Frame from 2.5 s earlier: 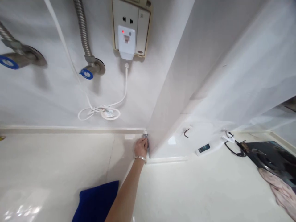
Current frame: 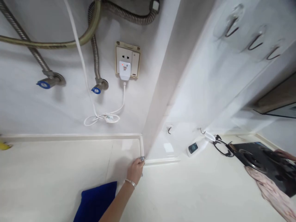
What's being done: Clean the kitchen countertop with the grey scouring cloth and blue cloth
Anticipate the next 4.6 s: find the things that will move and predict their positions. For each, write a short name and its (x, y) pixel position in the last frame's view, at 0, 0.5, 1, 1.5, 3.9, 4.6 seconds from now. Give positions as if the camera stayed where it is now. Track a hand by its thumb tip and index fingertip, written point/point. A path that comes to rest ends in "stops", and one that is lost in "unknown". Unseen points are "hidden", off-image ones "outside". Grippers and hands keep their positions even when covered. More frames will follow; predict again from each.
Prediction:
grey scouring cloth: (142, 160) (138, 169) (145, 161) (147, 172) (169, 154) (148, 155)
left hand: (141, 164)/(145, 164) (136, 169)/(139, 165) (144, 161)/(145, 159) (148, 179)/(152, 177) (168, 157)/(171, 158) (151, 158)/(152, 158)

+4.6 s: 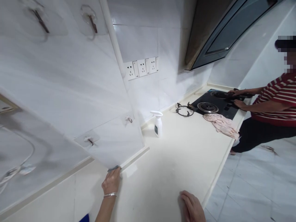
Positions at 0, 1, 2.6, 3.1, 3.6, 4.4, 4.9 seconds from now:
grey scouring cloth: (114, 169) (134, 157) (114, 174) (116, 183) (118, 180) (132, 201) (146, 219)
left hand: (118, 170)/(121, 168) (136, 159)/(139, 158) (107, 170)/(107, 168) (109, 180)/(109, 174) (110, 174)/(110, 173) (126, 191)/(127, 189) (136, 217)/(139, 211)

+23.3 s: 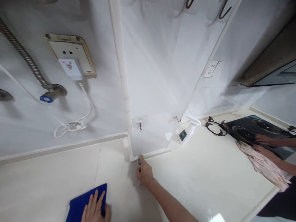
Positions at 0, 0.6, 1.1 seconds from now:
grey scouring cloth: (139, 163) (130, 169) (158, 161)
right hand: (138, 169)/(140, 156) (132, 176)/(129, 164) (162, 166)/(159, 161)

